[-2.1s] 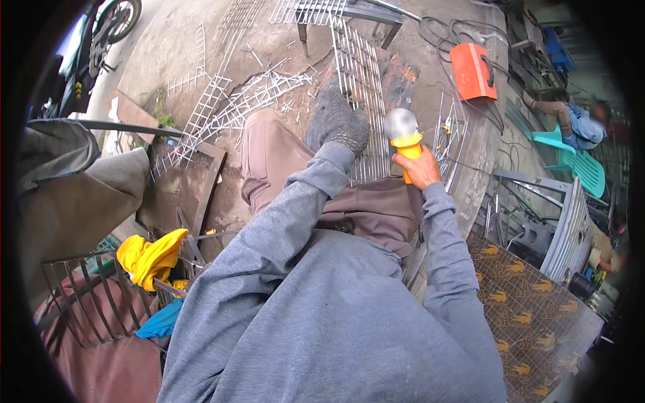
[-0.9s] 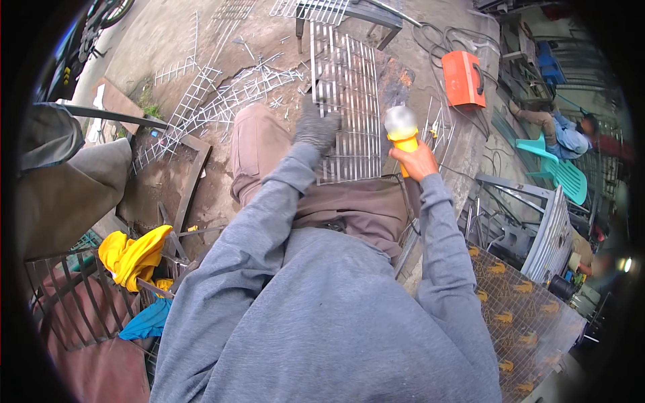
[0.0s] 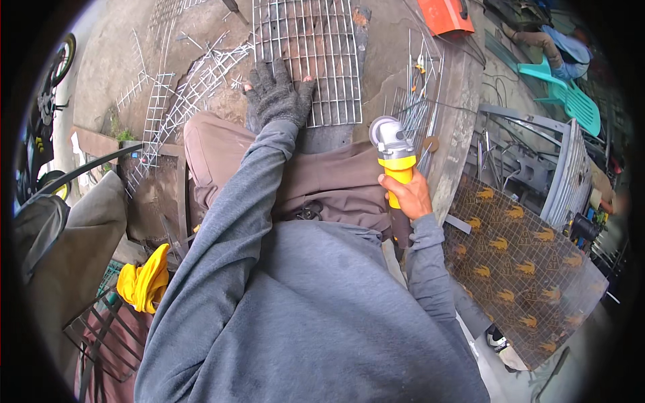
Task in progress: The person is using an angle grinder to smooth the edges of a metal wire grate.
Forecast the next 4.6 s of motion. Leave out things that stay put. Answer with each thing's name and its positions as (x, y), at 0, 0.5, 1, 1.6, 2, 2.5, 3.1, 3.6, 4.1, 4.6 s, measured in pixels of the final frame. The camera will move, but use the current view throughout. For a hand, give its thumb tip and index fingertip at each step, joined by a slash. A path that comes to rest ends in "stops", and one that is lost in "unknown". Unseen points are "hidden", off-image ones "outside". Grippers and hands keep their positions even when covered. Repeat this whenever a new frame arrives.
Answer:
yellow angle grinder: (398, 173) (390, 167) (395, 173) (387, 84) (381, 38) (384, 15) (394, 43) (386, 18) (389, 16) (398, 73)
left hand: (310, 79)/(275, 59) (309, 80)/(276, 62) (312, 91)/(277, 67) (312, 90)/(280, 72) (314, 94)/(280, 72) (316, 91)/(283, 71) (315, 91)/(282, 71) (318, 93)/(288, 73) (322, 94)/(292, 74) unknown
right hand: (384, 178)/(389, 168) (374, 171)/(379, 163) (378, 178)/(383, 173) (370, 87)/(375, 87) (361, 32)/(367, 38) (364, 7)/(371, 16) (375, 44)/(383, 44) (366, 21)/(377, 23) (369, 18)/(387, 17) (382, 78)/(403, 70)

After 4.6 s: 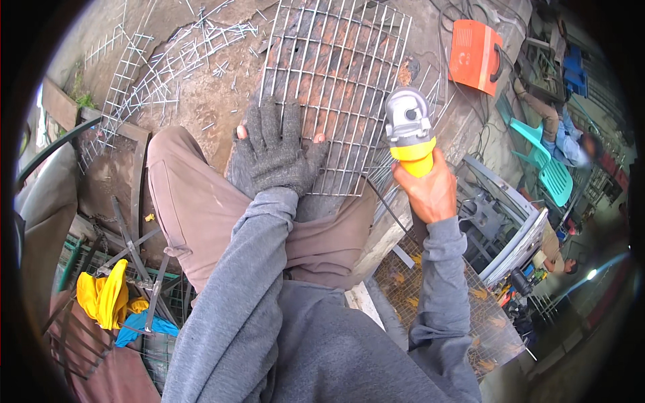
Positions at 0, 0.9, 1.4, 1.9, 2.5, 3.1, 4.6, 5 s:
yellow angle grinder: (415, 161) (404, 184) (380, 244) (386, 222) (413, 143) (436, 78) (375, 237) (367, 235)
metal wire grate: (331, 85) (328, 93) (326, 92) (328, 88) (328, 82) (328, 81) (321, 86) (305, 71)
right hand: (398, 164)/(420, 154) (391, 192)/(414, 179) (373, 256)/(393, 238) (374, 230)/(396, 216) (395, 147)/(415, 139) (421, 67)/(424, 68) (357, 247)/(367, 229) (349, 245)/(362, 226)

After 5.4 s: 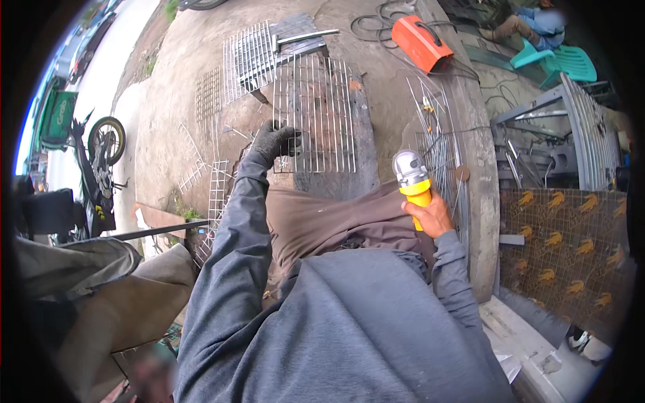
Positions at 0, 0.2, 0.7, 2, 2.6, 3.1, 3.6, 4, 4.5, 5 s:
yellow angle grinder: (417, 194) (413, 192) (396, 188) (391, 180) (384, 167) (388, 175) (365, 153) (353, 138) (344, 128) (335, 113)
metal wire grate: (313, 115) (321, 126) (290, 153) (301, 129) (304, 128) (306, 127) (303, 130) stops
left hand: (294, 130)/(290, 125) (300, 142)/(293, 126) (291, 154)/(282, 149) (315, 127)/(299, 129) (318, 124)/(300, 128) (313, 127)/(299, 129) (307, 132)/(294, 132) (306, 133)/(296, 135) (310, 135)/(298, 133) (317, 138)/(304, 140)
right hand: (405, 203)/(414, 194) (400, 203)/(411, 192) (389, 205)/(400, 191) (385, 197)/(398, 180) (378, 185)/(389, 172) (382, 192)/(393, 177) (360, 167)/(372, 155) (346, 154)/(361, 142) (337, 140)/(350, 131) (327, 127)/(341, 118)

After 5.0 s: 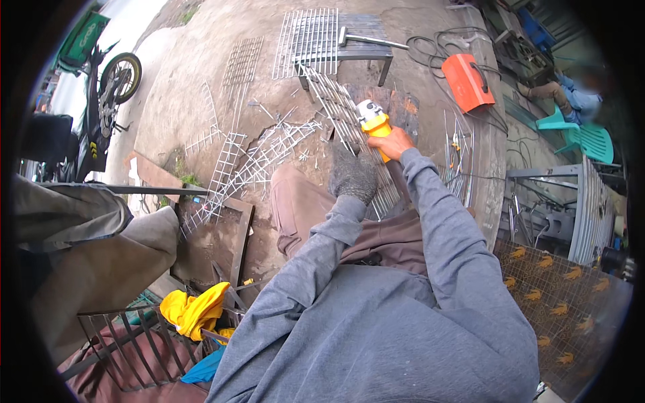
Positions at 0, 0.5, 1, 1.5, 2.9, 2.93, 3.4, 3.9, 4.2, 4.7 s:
yellow angle grinder: (380, 130) (373, 117) (367, 102) (364, 95) (375, 116) (376, 115) (373, 112) (368, 106) (382, 112) (375, 103)
left hand: (364, 152)/(350, 149) (365, 155)/(351, 145) (367, 161)/(351, 145) (364, 162)/(351, 150) (362, 163)/(349, 154) (361, 164)/(348, 154) (368, 164)/(354, 147) (370, 163)/(355, 146) (375, 161)/(358, 151) (377, 162)/(360, 148)
right hand: (369, 141)/(382, 135) (361, 125)/(375, 119) (355, 109)/(367, 106) (351, 104)/(365, 100) (364, 123)/(376, 116) (363, 122)/(375, 116) (364, 120)/(374, 112) (360, 117)/(376, 108) (371, 123)/(383, 113) (362, 114)/(377, 105)

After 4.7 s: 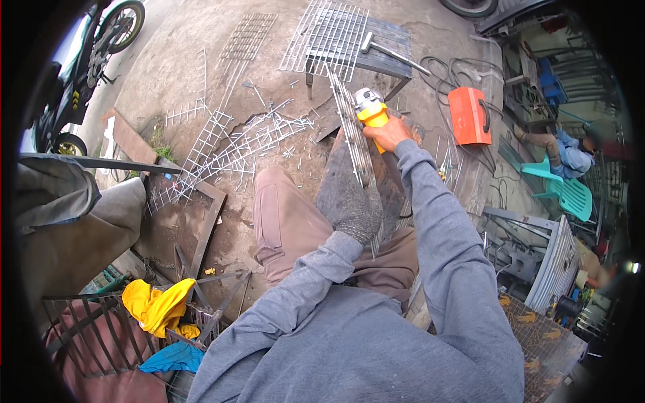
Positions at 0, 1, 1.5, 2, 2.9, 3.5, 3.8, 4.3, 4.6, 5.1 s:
left hand: (371, 191)/(356, 172) (365, 193)/(350, 175) (360, 192)/(350, 177) (361, 192)/(348, 168) (360, 192)/(351, 171) (362, 190)/(352, 174) (367, 194)/(352, 175) (361, 194)/(350, 176) (362, 194)/(353, 176) (353, 187)/(344, 172)
right hand: (363, 132)/(379, 124) (367, 132)/(379, 123) (365, 132)/(378, 126) (364, 133)/(370, 130) (357, 113)/(366, 115) (359, 109)/(365, 113) (359, 110)/(363, 115) (361, 112)/(363, 114) (356, 112)/(364, 115) (360, 131)/(368, 131)

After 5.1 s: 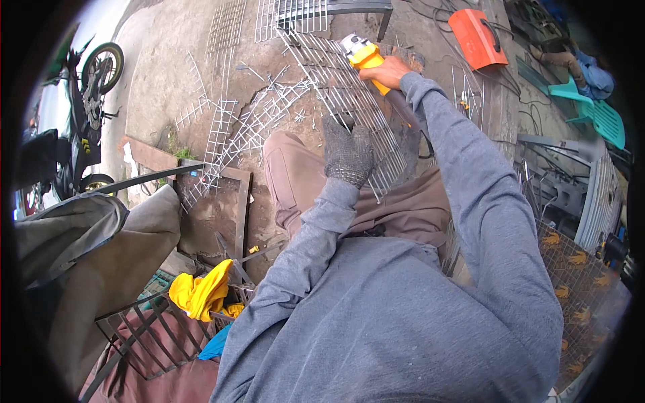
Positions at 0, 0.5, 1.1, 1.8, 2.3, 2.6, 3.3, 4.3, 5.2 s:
yellow angle grinder: (375, 69) (382, 75) (384, 81) (388, 80) (386, 90) (383, 85) (385, 90) (391, 94) (398, 95)
left hand: (359, 130)/(347, 118) (366, 118)/(352, 111) (368, 120)/(353, 114) (364, 119)/(349, 111) (364, 119)/(351, 110) (362, 120)/(350, 110) (361, 116)/(343, 107) (358, 113)/(340, 103) (363, 116)/(346, 107)
right hand: (359, 74)/(370, 73) (370, 86)/(383, 79) (369, 89)/(379, 84) (370, 84)/(378, 84) (370, 99)/(381, 95) (367, 93)/(379, 90) (373, 104)/(384, 94) (379, 107)/(389, 99) (384, 108)/(391, 103)

